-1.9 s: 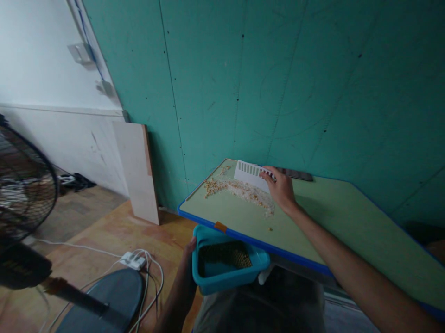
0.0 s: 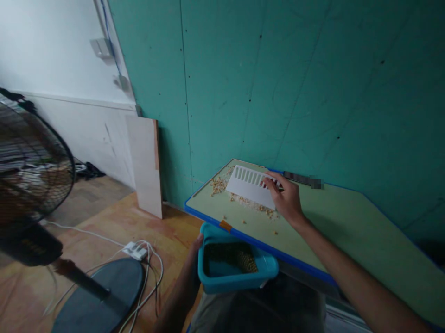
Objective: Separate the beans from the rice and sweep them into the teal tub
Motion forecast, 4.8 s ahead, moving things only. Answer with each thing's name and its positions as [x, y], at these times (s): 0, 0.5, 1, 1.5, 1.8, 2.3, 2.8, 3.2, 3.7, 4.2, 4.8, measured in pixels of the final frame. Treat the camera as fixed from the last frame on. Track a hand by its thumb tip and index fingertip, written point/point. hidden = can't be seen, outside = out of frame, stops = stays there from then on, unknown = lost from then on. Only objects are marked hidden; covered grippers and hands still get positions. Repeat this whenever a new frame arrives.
white slotted plastic scraper: [252, 187] [251, 189] [250, 188] [245, 190] [244, 190] [238, 195] [239, 195] [237, 199] [238, 198] [235, 200] [233, 203]
pile of rice mixed with beans: [245, 202] [245, 205] [244, 204] [243, 206] [240, 208] [239, 214] [238, 214] [238, 218] [237, 217] [237, 219] [238, 224]
right hand: [265, 178]/[262, 176] [264, 179]/[261, 177] [263, 181]/[258, 176] [257, 184]/[252, 178] [258, 184]/[253, 178] [253, 189]/[247, 183] [253, 189]/[248, 183] [251, 192]/[245, 185] [250, 192]/[245, 184] [248, 194]/[243, 186] [247, 197]/[242, 188]

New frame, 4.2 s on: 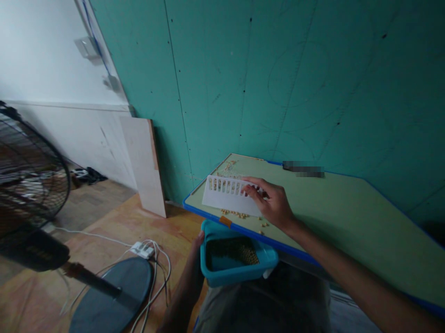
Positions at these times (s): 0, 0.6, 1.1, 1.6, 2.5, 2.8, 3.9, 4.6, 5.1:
white slotted plastic scraper: [233, 195] [231, 199] [233, 194] [234, 196] [230, 198] [229, 198] [243, 187] [232, 199] [230, 201]
pile of rice mixed with beans: [237, 215] [238, 219] [235, 219] [236, 219] [235, 222] [233, 223] [235, 208] stops
right hand: [246, 189]/[241, 181] [245, 191]/[240, 183] [247, 187]/[243, 179] [245, 184]/[243, 178] [244, 187]/[240, 180] [243, 187]/[240, 180] [254, 176]/[253, 173] [244, 186]/[242, 181] [242, 188]/[239, 182]

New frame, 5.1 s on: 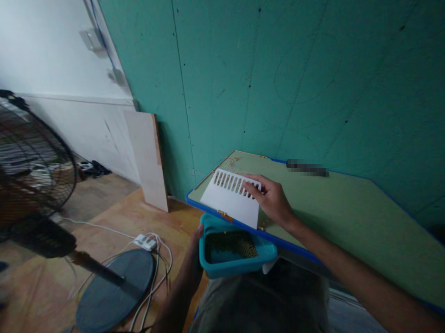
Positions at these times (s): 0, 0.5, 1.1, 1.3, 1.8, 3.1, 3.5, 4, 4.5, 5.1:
white slotted plastic scraper: [232, 197] [247, 184] [270, 181] [268, 182] [264, 184] [284, 183] [306, 195] [305, 199] [299, 202] [297, 205]
teal plastic tub: [233, 247] [234, 249] [231, 249] [231, 249] [232, 249] [233, 249] [246, 256] [243, 255] stops
pile of rice mixed with beans: [236, 204] [236, 204] [236, 204] [244, 194] [244, 196] [247, 189] stops
left hand: [204, 225]/[216, 221] [206, 225]/[219, 222] [204, 224]/[216, 225] [205, 223]/[218, 224] [204, 223]/[217, 224] [206, 225]/[217, 221] [216, 229]/[228, 226] [214, 229]/[222, 225] stops
right hand: [245, 185]/[242, 179] [262, 171]/[259, 169] [283, 166]/[281, 168] [280, 167]/[278, 168] [276, 168]/[274, 169] [298, 167]/[296, 166] [322, 177]/[320, 179] [316, 179]/[316, 181] [309, 182]/[310, 183] [305, 185]/[305, 186]

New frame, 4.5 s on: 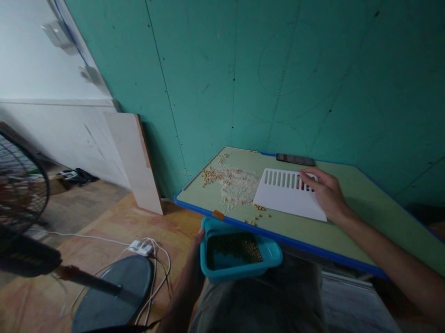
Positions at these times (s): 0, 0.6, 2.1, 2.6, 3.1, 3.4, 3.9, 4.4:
white slotted plastic scraper: [289, 193] [287, 197] [287, 193] [286, 195] [284, 197] [282, 198] [278, 200] [271, 204]
teal plastic tub: [236, 252] [237, 251] [236, 250] [235, 250] [236, 251] [236, 250] [245, 255] [245, 254]
right hand: [297, 173]/[298, 174] [294, 177]/[294, 177] [297, 174]/[296, 175] [294, 175]/[295, 176] [292, 177]/[291, 178] [290, 178]/[290, 179] [288, 180]/[286, 180] [281, 185]/[279, 184]

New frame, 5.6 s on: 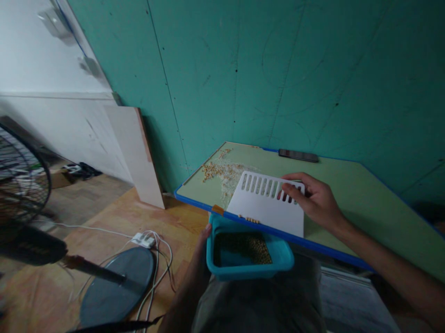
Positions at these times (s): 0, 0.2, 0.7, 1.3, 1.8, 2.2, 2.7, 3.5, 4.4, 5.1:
white slotted plastic scraper: [268, 203] [270, 204] [270, 207] [278, 172] [222, 195] [238, 182] [249, 174] [248, 187] [248, 180] [243, 192]
teal plastic tub: [246, 250] [246, 250] [247, 249] [244, 247] [236, 245] stops
pile of rice mixed with beans: [231, 179] [231, 179] [231, 179] [231, 179] [231, 179] [204, 170] [213, 170] [217, 169] [236, 169] [235, 173]
left hand: [212, 225]/[225, 218] [212, 225]/[225, 218] [212, 224]/[223, 217] [210, 223]/[223, 215] [202, 223]/[216, 215] stops
right hand: [282, 186]/[280, 182] [284, 187]/[282, 183] [284, 204]/[281, 192] [287, 163]/[292, 162] [230, 192]/[232, 187] [244, 176]/[250, 174] [256, 167]/[261, 166] [257, 176]/[261, 175] [258, 187]/[257, 187] [263, 200]/[247, 196]

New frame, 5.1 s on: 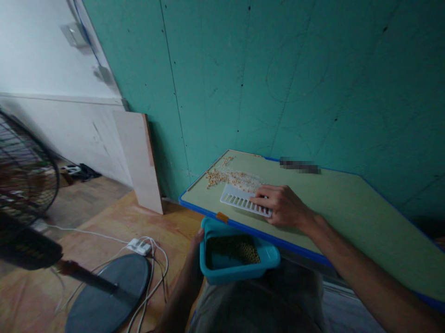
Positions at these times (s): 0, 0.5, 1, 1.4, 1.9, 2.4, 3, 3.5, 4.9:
white slotted plastic scraper: [247, 200] [246, 196] [244, 193] [253, 178] [257, 155] [258, 161] [260, 168] [256, 165] [239, 166]
teal plastic tub: [235, 253] [235, 252] [235, 252] [235, 252] [236, 252] [236, 254] [236, 253] [235, 254] [225, 247]
pile of rice mixed with beans: [238, 181] [239, 180] [238, 178] [237, 183] [246, 184] [246, 184] [246, 185] [244, 191] [237, 188]
left hand: [204, 229]/[218, 224] [204, 228]/[218, 225] [204, 228]/[218, 225] [204, 228]/[218, 226] [205, 229]/[217, 223] [206, 228]/[219, 224] [204, 229]/[216, 223] [205, 230]/[216, 223] [197, 225]/[209, 227]
right hand: [266, 209]/[250, 204] [266, 204]/[250, 199] [263, 203]/[249, 195] [262, 185]/[260, 186] [263, 153]/[268, 151] unknown

